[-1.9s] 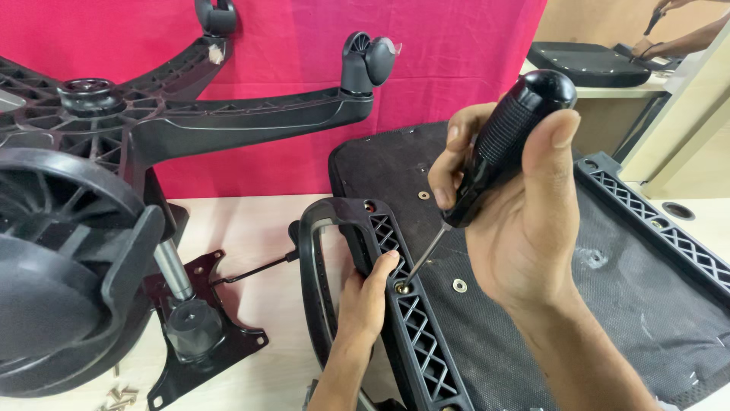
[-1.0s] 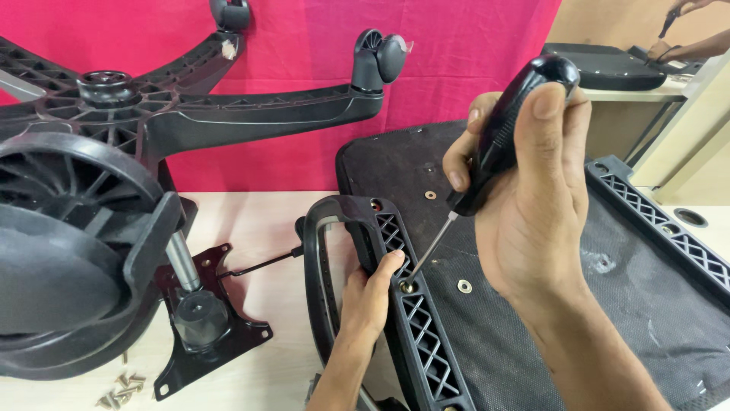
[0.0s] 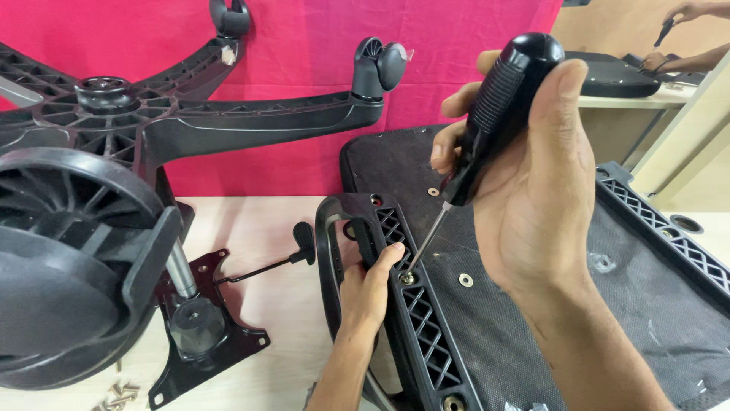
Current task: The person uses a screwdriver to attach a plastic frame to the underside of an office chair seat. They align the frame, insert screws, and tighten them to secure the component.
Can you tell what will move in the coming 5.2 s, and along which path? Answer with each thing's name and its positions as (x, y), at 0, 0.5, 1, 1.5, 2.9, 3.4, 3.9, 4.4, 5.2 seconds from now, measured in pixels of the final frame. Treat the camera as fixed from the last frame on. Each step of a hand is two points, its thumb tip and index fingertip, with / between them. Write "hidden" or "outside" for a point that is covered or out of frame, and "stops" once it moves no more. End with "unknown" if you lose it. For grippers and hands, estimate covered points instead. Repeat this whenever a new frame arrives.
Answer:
black-handled screwdriver: (479, 151) (482, 166) (474, 161) (492, 150) (493, 149) (492, 150) (494, 155) (492, 160) (473, 158)
right hand: (586, 70)/(491, 85) (568, 95)/(512, 104) (559, 104)/(503, 114) (613, 76)/(500, 95) (615, 63)/(505, 77) (607, 69)/(500, 77) (609, 64)/(502, 77) (607, 69)/(502, 77) (565, 72)/(480, 90)

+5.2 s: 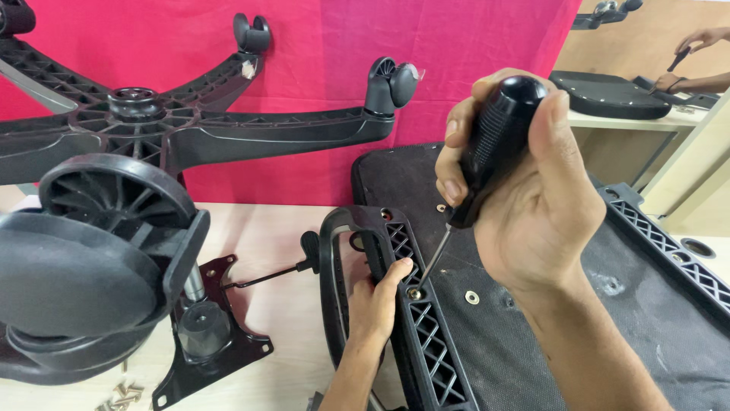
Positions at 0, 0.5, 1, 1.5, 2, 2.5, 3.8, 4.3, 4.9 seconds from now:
black-handled screwdriver: (479, 179) (494, 167) (508, 160) (497, 158) (513, 163) (511, 170) (502, 172) (490, 175) (493, 177)
right hand: (566, 101)/(486, 116) (593, 90)/(508, 103) (587, 70)/(545, 91) (578, 66)/(528, 80) (623, 82)/(529, 88) (644, 83)/(523, 105) (606, 97)/(516, 98) (602, 79)/(510, 94) (606, 79)/(500, 97)

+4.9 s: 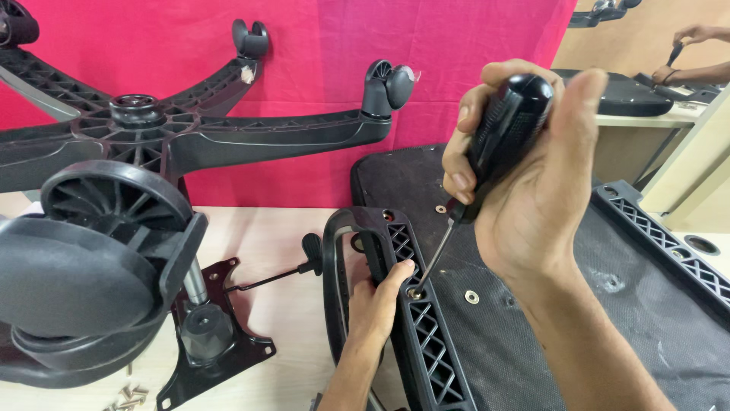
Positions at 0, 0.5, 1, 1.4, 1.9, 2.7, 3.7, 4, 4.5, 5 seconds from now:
black-handled screwdriver: (484, 175) (483, 173) (482, 173) (471, 174) (467, 172) (480, 178) (483, 175) (490, 201) (518, 174) (510, 170)
right hand: (588, 79)/(490, 98) (571, 86)/(510, 81) (569, 87)/(501, 86) (564, 85)/(474, 102) (558, 78)/(476, 97) (577, 85)/(499, 98) (581, 85)/(494, 101) (634, 128)/(487, 158) (617, 97)/(532, 126) (619, 103)/(513, 110)

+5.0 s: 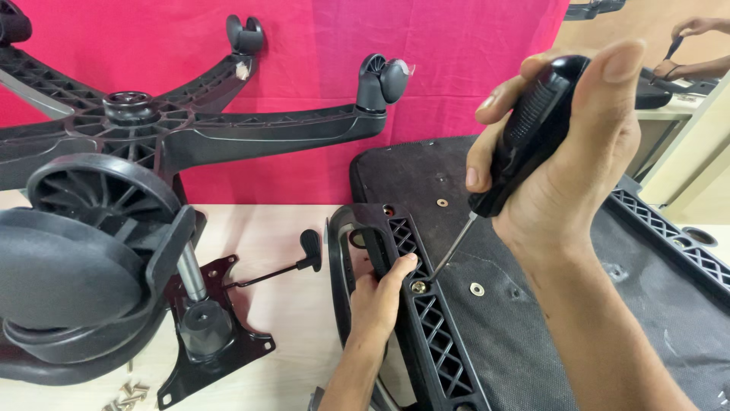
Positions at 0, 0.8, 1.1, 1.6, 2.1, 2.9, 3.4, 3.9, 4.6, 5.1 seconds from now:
black-handled screwdriver: (510, 166) (494, 169) (480, 161) (488, 164) (485, 164) (484, 163) (489, 167) (476, 165) (487, 169) (475, 167)
right hand: (624, 94)/(513, 102) (623, 76)/(488, 99) (555, 46)/(486, 85) (571, 64)/(501, 97) (580, 70)/(502, 103) (612, 64)/(497, 84) (601, 59)/(491, 91) (591, 61)/(480, 83) (621, 73)/(496, 96) (575, 82)/(495, 100)

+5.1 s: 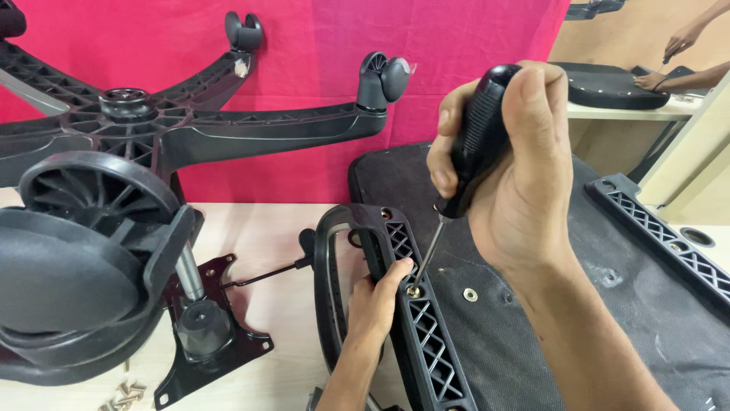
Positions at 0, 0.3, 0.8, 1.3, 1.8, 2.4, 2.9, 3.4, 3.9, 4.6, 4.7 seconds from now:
black-handled screwdriver: (470, 169) (473, 168) (466, 173) (456, 169) (453, 164) (476, 146) (485, 150) (483, 155) (488, 161) (476, 161) (484, 160)
right hand: (566, 86)/(488, 103) (600, 78)/(480, 110) (580, 87)/(464, 98) (537, 83)/(470, 110) (535, 80)/(466, 90) (552, 61)/(513, 70) (587, 44)/(493, 86) (594, 52)/(480, 97) (642, 34)/(477, 107) (520, 55)/(484, 87) (538, 38)/(497, 88)

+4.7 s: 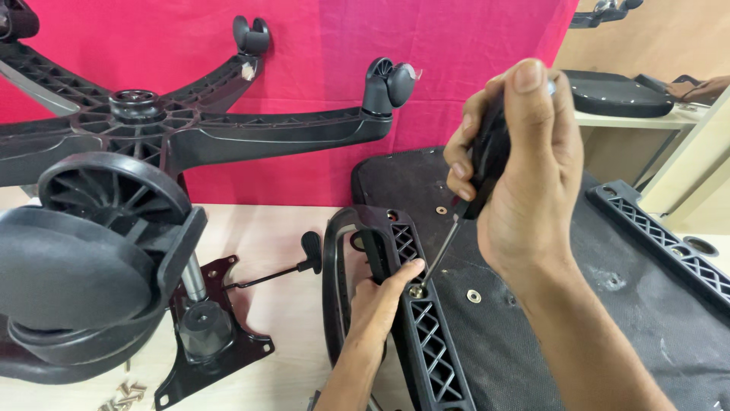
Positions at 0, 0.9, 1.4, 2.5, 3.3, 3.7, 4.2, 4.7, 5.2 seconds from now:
black-handled screwdriver: (486, 170) (488, 158) (479, 155) (471, 170) (504, 168) (442, 264) (564, 358) (568, 361) (557, 360)
black plastic armrest frame: (408, 311) (406, 308) (405, 308) (405, 308) (405, 308) (405, 310) (399, 312) stops
left hand: (417, 263)/(405, 275) (414, 264)/(405, 275) (413, 263)/(397, 277) (414, 263)/(395, 280) (412, 263)/(399, 280) (411, 265)/(410, 281) (404, 269)/(407, 287) stops
right hand: (537, 56)/(499, 102) (568, 32)/(521, 80) (526, 49)/(497, 85) (556, 67)/(478, 107) (523, 56)/(502, 89) (411, 277)/(400, 243) (403, 291)/(429, 291) (402, 297)/(421, 286) (399, 302)/(408, 286)

